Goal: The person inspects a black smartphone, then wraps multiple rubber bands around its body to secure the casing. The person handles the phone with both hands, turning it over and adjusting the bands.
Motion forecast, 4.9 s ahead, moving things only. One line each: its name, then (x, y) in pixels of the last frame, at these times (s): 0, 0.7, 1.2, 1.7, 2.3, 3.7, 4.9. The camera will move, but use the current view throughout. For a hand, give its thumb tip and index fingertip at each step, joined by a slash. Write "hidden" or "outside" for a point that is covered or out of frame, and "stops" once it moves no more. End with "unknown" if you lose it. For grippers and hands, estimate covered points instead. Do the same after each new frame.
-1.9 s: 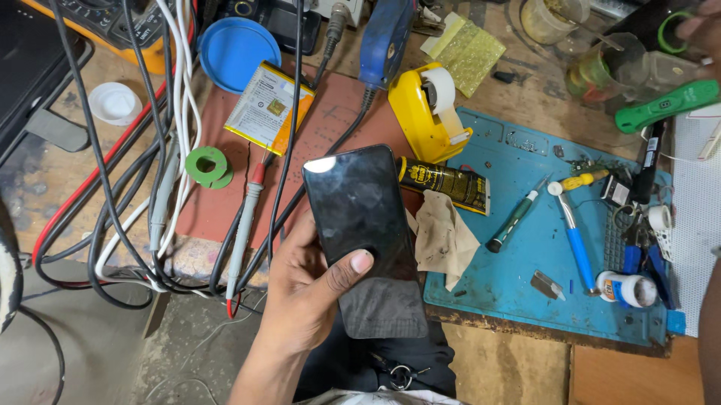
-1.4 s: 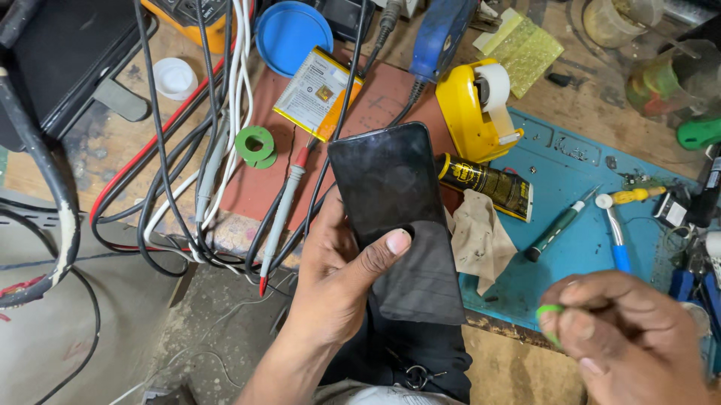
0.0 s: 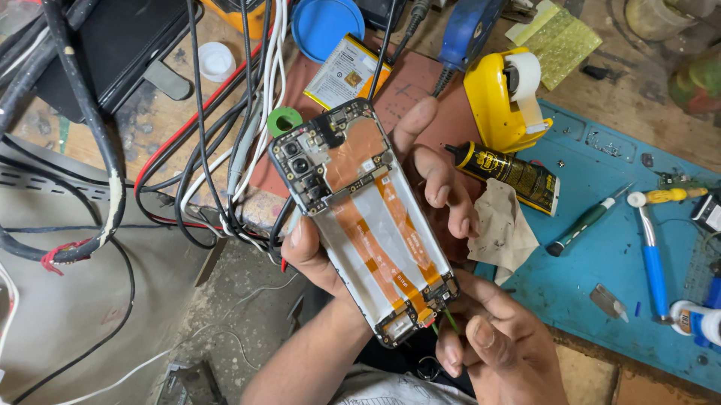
black smartphone with open back: (364, 223) (360, 229) (362, 232) (368, 235) (409, 248) (442, 296) (443, 299)
green rubber band: (448, 321) hidden hidden hidden hidden (516, 257) (510, 255)
left hand: (298, 228)/(424, 126) (293, 250)/(426, 135) (291, 254)/(426, 135) (308, 264)/(439, 137) (418, 317)/(433, 250) (467, 283)/(446, 274) (463, 287)/(441, 273)
right hand: (485, 325)/(446, 278) (440, 325)/(430, 283) (443, 335)/(435, 299) (446, 333)/(440, 299) (510, 313)/(501, 273) (506, 268)/(493, 238) (486, 280)/(486, 238)

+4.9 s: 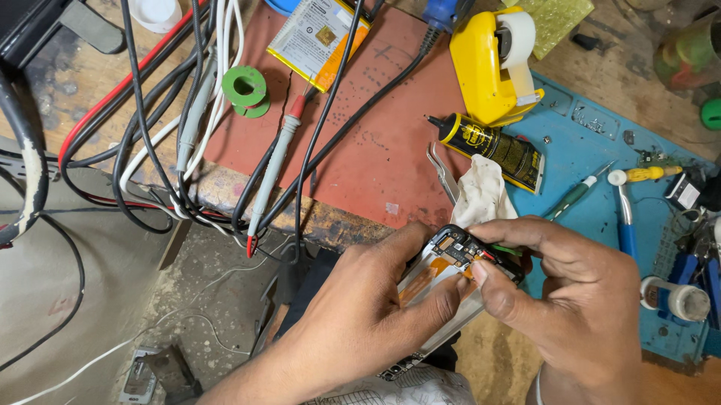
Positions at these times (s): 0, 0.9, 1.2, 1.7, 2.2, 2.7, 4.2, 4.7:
black smartphone with open back: (434, 298) (423, 294) (422, 291) (417, 285) (424, 307) (417, 304) (371, 239) (418, 227)
green rubber band: (507, 250) (494, 254) (489, 255) (544, 235) (470, 302) (450, 295) (444, 255) (525, 230)
left hand: (459, 290)/(432, 271) (455, 292)/(431, 270) (450, 286)/(426, 264) (443, 280)/(420, 264) (447, 323)/(429, 281) (445, 324)/(438, 283) (362, 232)/(360, 206) (400, 224)/(393, 193)
right hand: (479, 277)/(481, 230) (472, 283)/(473, 236) (472, 279)/(471, 236) (568, 248)/(570, 206) (453, 351)/(460, 254) (454, 333)/(449, 260) (583, 319)/(557, 306) outside

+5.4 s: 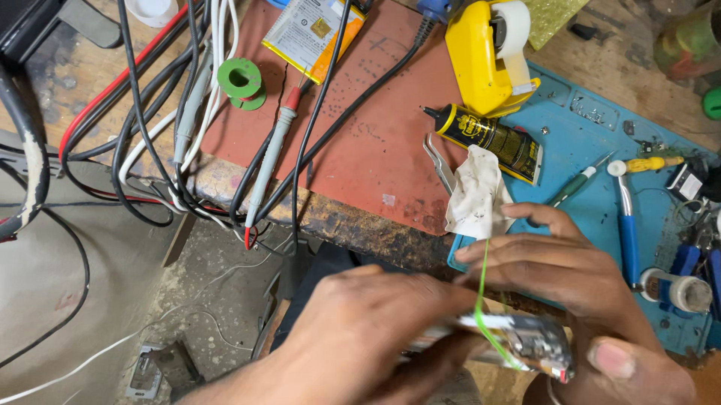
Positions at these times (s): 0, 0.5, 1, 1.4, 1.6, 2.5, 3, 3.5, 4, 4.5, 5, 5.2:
black smartphone with open back: (462, 337) (452, 252) (442, 245) (463, 259) (467, 262) (454, 268) (446, 263) (434, 264) (430, 256) (433, 319) (455, 322) (459, 303)
green rubber band: (482, 306) (496, 253) (484, 246) (475, 238) (475, 239) (484, 251) (481, 242) (469, 240) (466, 235) (481, 268) (480, 301) (474, 284)
left hand: (472, 345)/(481, 287) (427, 242)/(424, 206) (429, 231)/(429, 205) (447, 250)/(447, 223) (457, 253)/(454, 224) (442, 261)/(437, 206) (444, 258)/(428, 199) (433, 255)/(413, 213) (433, 248)/(417, 207) (450, 271)/(463, 239) (430, 252)/(456, 263) (415, 273)/(441, 228)
right hand: (565, 348)/(485, 287) (712, 368)/(625, 353) (649, 360)/(609, 326) (532, 262)/(549, 248) (530, 266)/(561, 239) (523, 276)/(571, 243) (521, 278)/(565, 243) (506, 281)/(553, 238) (499, 279)/(544, 240) (500, 297)/(555, 213) (530, 309)/(553, 253) (528, 301)/(552, 252)

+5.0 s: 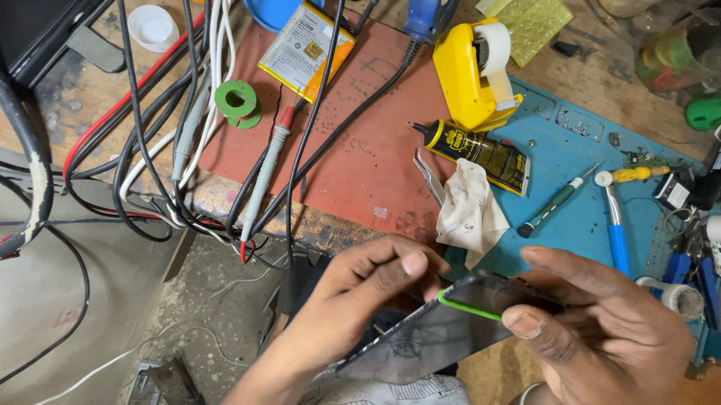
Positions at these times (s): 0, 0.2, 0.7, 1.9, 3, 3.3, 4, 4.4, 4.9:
black smartphone with open back: (445, 328) (447, 310) (434, 310) (401, 328) (417, 324) (418, 328) (401, 317) (382, 277) (502, 324)
green rubber band: (467, 307) (457, 291) (441, 304) (433, 312) (424, 308) (422, 298) (417, 288) (380, 236) (384, 293)
left hand: (417, 260)/(444, 270) (400, 281)/(426, 237) (421, 298)/(431, 258) (408, 294)/(413, 246) (388, 287)/(391, 241) (386, 270)/(398, 233) (380, 261)/(394, 226) (321, 230)/(323, 196) (469, 372)/(482, 289)
right hand: (519, 313)/(539, 257) (516, 305)/(538, 256) (486, 323)/(499, 261) (473, 347)/(445, 289) (506, 354)/(525, 297) (531, 321)/(510, 281) (523, 278)/(508, 262) (430, 338)/(451, 283) (513, 346)/(525, 268)

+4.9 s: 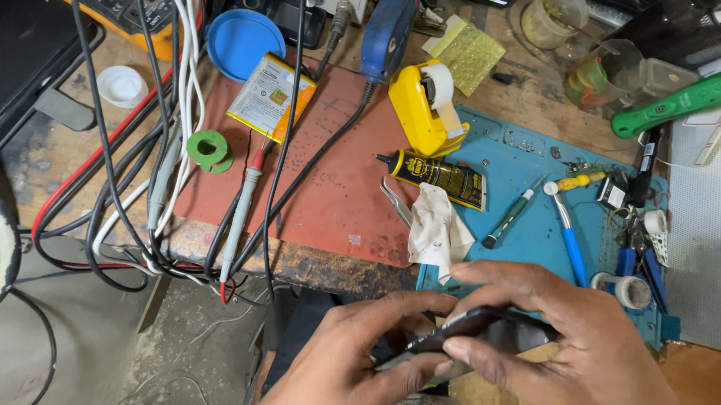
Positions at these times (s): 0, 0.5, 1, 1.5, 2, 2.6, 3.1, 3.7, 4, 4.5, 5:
black smartphone with open back: (462, 332) (381, 305) (369, 299) (355, 301) (343, 304) (354, 308) (371, 323) (276, 304) (344, 299) (334, 330) (420, 308)
green rubber band: (350, 317) (360, 373) (349, 366) (343, 363) (337, 367) (349, 367) (352, 384) (301, 360) (351, 355) (344, 391) (354, 390)
green rubber band: hidden hidden (620, 43) (640, 45) (507, 195) (508, 288) (508, 299) (423, 276) (431, 280) (396, 314) (470, 323)
green rubber band: hidden hidden (619, 48) (634, 54) (482, 201) (471, 207) stops
left hand: (435, 381)/(440, 301) (359, 311)/(355, 264) (346, 307)/(341, 260) (336, 306)/(328, 257) (330, 307)/(318, 252) (357, 301)/(352, 275) (377, 321)/(373, 289) (274, 299)/(263, 266) (338, 304)/(328, 272) (348, 324)/(342, 274) (429, 329)/(414, 282)
right hand: (478, 353)/(477, 277) (618, 51)/(621, 47) (637, 43)/(642, 31) (654, 30)/(659, 11) (518, 195)/(522, 168) (545, 285)/(516, 258) (506, 327)/(484, 256) (640, 369)/(631, 290) (704, 341)/(672, 200) (671, 354)/(581, 346) (472, 345)/(430, 225)

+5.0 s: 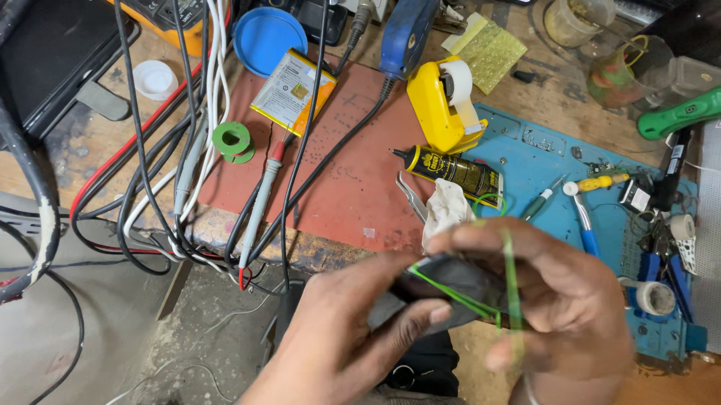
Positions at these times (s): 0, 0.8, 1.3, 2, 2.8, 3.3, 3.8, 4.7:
black smartphone with open back: (434, 295) (409, 307) (410, 305) (453, 360) (333, 286) (340, 295) (349, 281) (348, 282)
green rubber band: (367, 368) (377, 373) (377, 371) (366, 365) (353, 357) (358, 373) (344, 360) (344, 361)
green rubber band: (484, 304) (427, 272) (428, 273) (474, 354) (293, 216) (308, 249) (322, 236) (322, 237)
left hand: (442, 315)/(429, 270) (417, 297)/(418, 264) (425, 300)/(423, 271) (450, 382)/(447, 330) (334, 257)/(387, 233) (326, 248)/(395, 195) (246, 254)/(344, 170) (246, 262)/(327, 165)
right hand: (485, 324)/(447, 210) (468, 289)/(487, 245) (481, 299)/(489, 242) (462, 303)/(427, 261) (413, 330)/(406, 281) (407, 329)/(396, 288) (405, 328)/(408, 286) (408, 331)/(411, 294)

